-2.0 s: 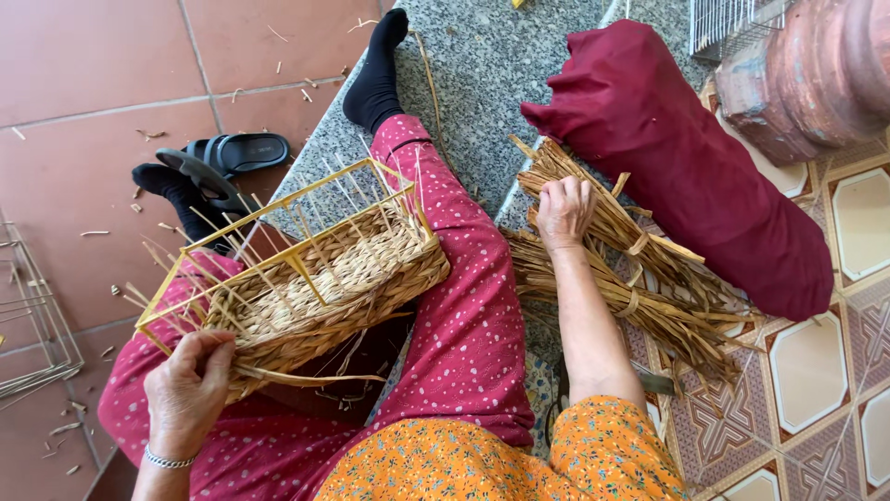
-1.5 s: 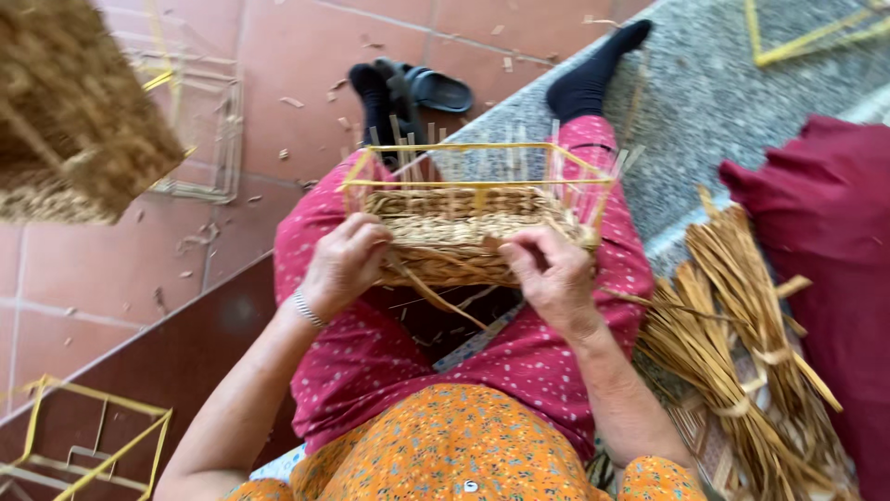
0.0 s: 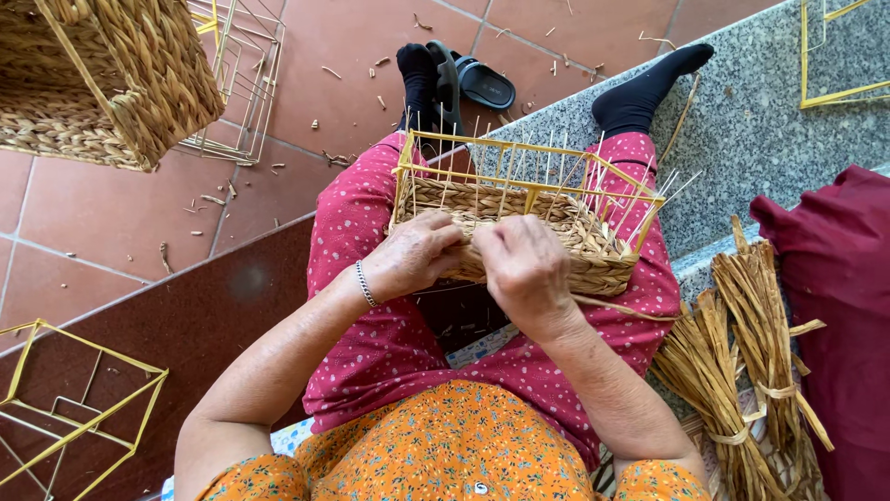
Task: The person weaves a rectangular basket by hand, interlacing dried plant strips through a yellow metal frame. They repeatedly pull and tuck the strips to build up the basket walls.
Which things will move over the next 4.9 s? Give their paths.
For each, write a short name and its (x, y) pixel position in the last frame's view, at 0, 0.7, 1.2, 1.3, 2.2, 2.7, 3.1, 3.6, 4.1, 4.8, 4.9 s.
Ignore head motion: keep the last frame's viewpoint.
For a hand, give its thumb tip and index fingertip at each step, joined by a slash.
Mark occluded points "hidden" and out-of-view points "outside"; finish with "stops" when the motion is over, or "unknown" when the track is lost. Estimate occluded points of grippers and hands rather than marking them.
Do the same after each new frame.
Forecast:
woven basket with yellow metal frame: (517, 220) (528, 221) (534, 222) (535, 221) (538, 222) (533, 216) stops
dried plant strip: (591, 302) (609, 315) (580, 314) (589, 320) (636, 327) (620, 319) (615, 318) (610, 303) (609, 311) hidden hidden
dried plant strip: hidden hidden hidden hidden (638, 305) (609, 270) (603, 264) (621, 269) (617, 284) (592, 287) (595, 283)
left hand: (454, 261)/(460, 242) (449, 239)/(453, 234) (470, 228)/(473, 216) (468, 232)/(471, 218) (449, 255)/(458, 250) (450, 264)/(456, 255) (456, 237)/(456, 234) (458, 222)/(461, 211) (465, 231)/(485, 209) (493, 250)/(487, 234) (489, 239)/(492, 221)
right hand: (485, 242)/(487, 234) (490, 247)/(513, 251) (727, 330)/(731, 334) (752, 330)/(760, 331) (524, 257)/(539, 260) (477, 238)/(490, 235) (478, 244)/(487, 241) (500, 270)/(511, 251) (507, 263)/(506, 253) (507, 242)/(509, 243) (509, 240)/(510, 241)

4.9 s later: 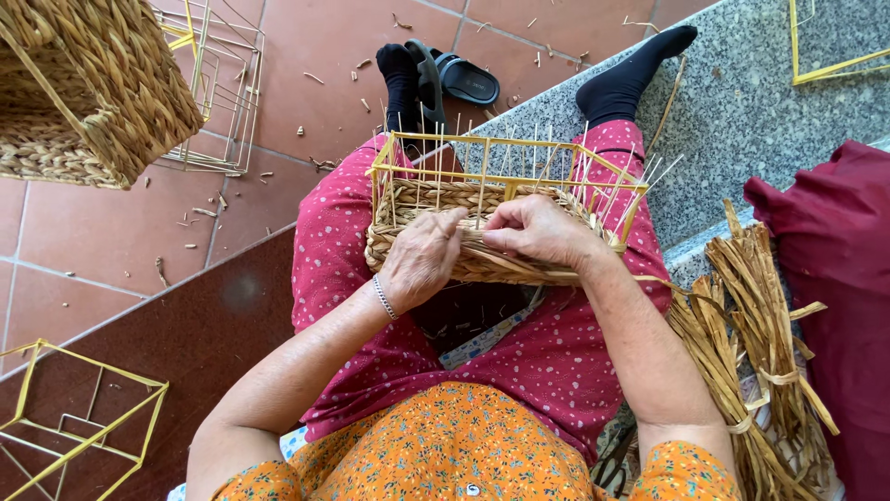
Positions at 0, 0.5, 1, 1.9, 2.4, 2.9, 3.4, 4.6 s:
dried plant strip: (570, 276) (611, 281) (617, 268) hidden hidden hidden hidden hidden
left hand: (461, 240)/(461, 221) (449, 230)/(449, 217) (450, 227)/(458, 210) (484, 248)/(481, 227) (466, 230)/(464, 226) (474, 226)/(486, 204) (480, 261)/(489, 247) (476, 228)/(481, 233)
right hand: (482, 239)/(484, 239) (483, 249)/(506, 251) (502, 267)/(506, 259) (508, 241)/(514, 234) (501, 248)/(526, 252) (552, 276)/(578, 253) (531, 274)/(527, 257) (501, 213)/(487, 202)

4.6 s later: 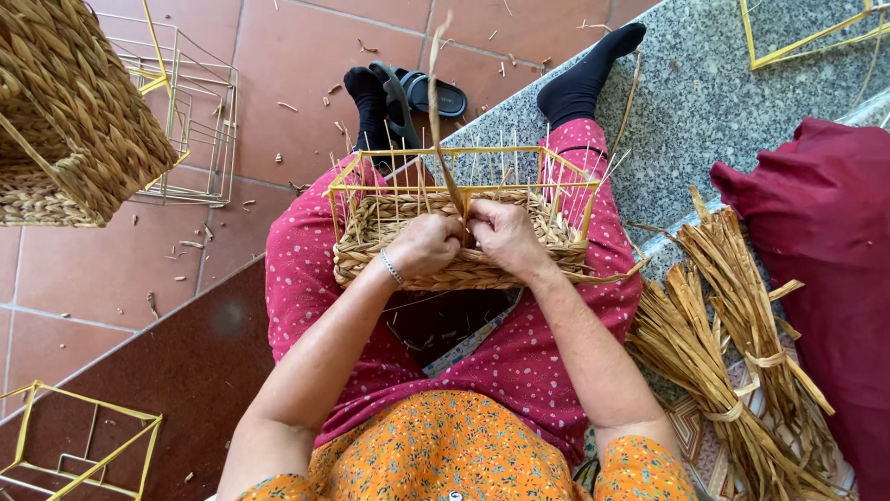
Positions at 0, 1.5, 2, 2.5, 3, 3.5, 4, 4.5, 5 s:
dried plant strip: hidden hidden hidden hidden (599, 244) (613, 286) (615, 282) (630, 278) hidden
left hand: (454, 237)/(461, 241) (393, 250)/(396, 234) (417, 256)/(423, 243) (484, 276)/(501, 259) (471, 278)/(495, 261) (456, 284)/(476, 270) (469, 249)/(486, 206) (474, 251)/(482, 207) (498, 266)/(488, 247)
right hand: (476, 220)/(461, 211) (544, 259)/(533, 261) (725, 294)/(701, 284) (714, 272)/(721, 269) (618, 249)/(622, 246) (503, 255)/(508, 248) (504, 275)/(512, 250) (525, 265)/(529, 237) (536, 242)/(534, 241)

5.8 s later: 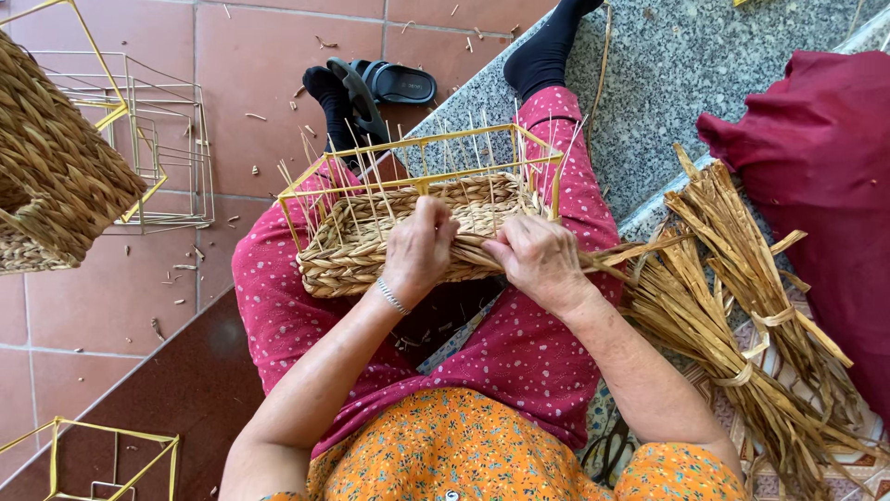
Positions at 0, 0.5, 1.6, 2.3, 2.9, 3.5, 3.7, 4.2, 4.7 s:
woven basket with yellow metal frame: (423, 217) (416, 216) (421, 219) (420, 216) (424, 215) (421, 212) (417, 215) (407, 215) (403, 213)
left hand: (456, 222)/(443, 211) (451, 215)/(452, 212) (493, 252)/(472, 238) (460, 239)/(461, 234) (478, 213)/(454, 206) (441, 222)/(431, 217) (399, 246)/(394, 242) (382, 256)/(375, 253) (379, 257)/(373, 255)
right hand: (487, 245)/(506, 242) (507, 266)/(517, 251) (514, 225)/(511, 228) (487, 230)/(515, 228) (517, 255)/(521, 241) (490, 254)/(503, 242) (456, 242)/(456, 234) (438, 233)/(447, 230) (435, 233)/(445, 229)

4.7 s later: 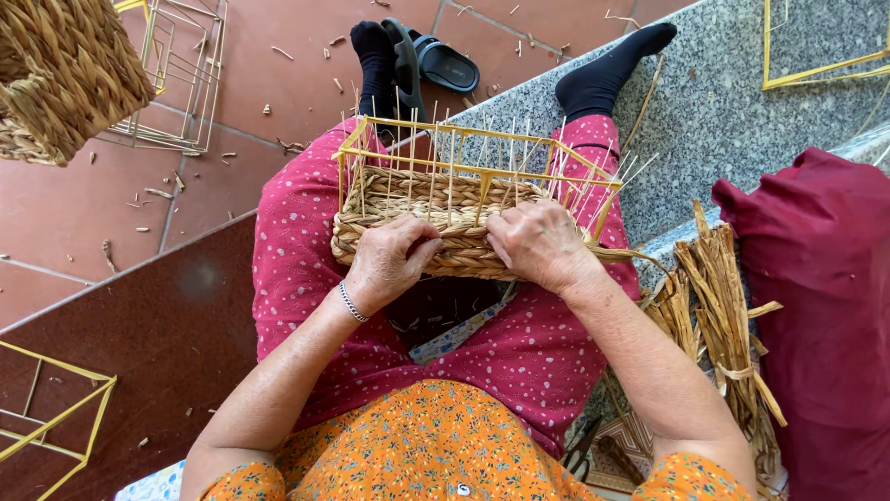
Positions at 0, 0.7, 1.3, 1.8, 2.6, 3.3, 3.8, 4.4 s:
left hand: (437, 243)/(431, 239) (436, 242)/(431, 239) (451, 247)/(467, 218) (463, 248)/(472, 232) (525, 231)/(520, 205) (535, 262)/(551, 242) (548, 259)/(554, 240) (544, 229)/(544, 188)
right hand: (493, 234)/(503, 233) (504, 229)/(500, 230) (501, 246)/(486, 233) (562, 254)/(563, 241) (554, 279)/(577, 264) (581, 259)/(583, 250) (573, 251)/(587, 247) (604, 288)/(608, 291)

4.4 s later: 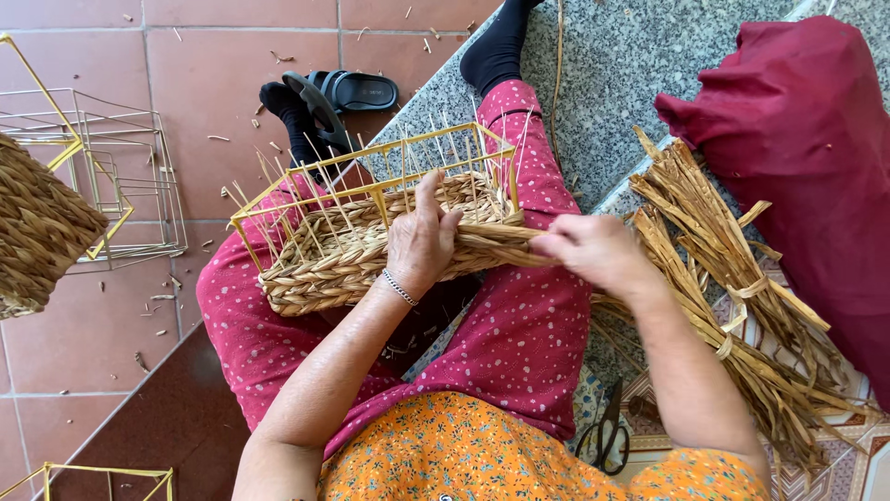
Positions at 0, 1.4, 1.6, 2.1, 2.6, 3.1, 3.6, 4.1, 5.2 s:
woven basket with yellow metal frame: (381, 228) (378, 223) (380, 222) (377, 225) (385, 224) (396, 218) stops
left hand: (457, 213)/(435, 176) (453, 232)/(472, 203) (453, 233)/(473, 205) (486, 244)/(480, 225) (474, 251)/(475, 243) (480, 213)/(472, 167) (493, 215)/(508, 197) (514, 225)/(517, 208) (499, 205)/(476, 152)
right hand: (537, 245)/(548, 245) (513, 241)/(515, 243) (510, 252)/(514, 245) (499, 220)/(508, 214) (490, 218)/(507, 210) (535, 232)/(544, 214) (552, 245)/(555, 226) (557, 212)/(557, 213) (545, 243)/(549, 219)

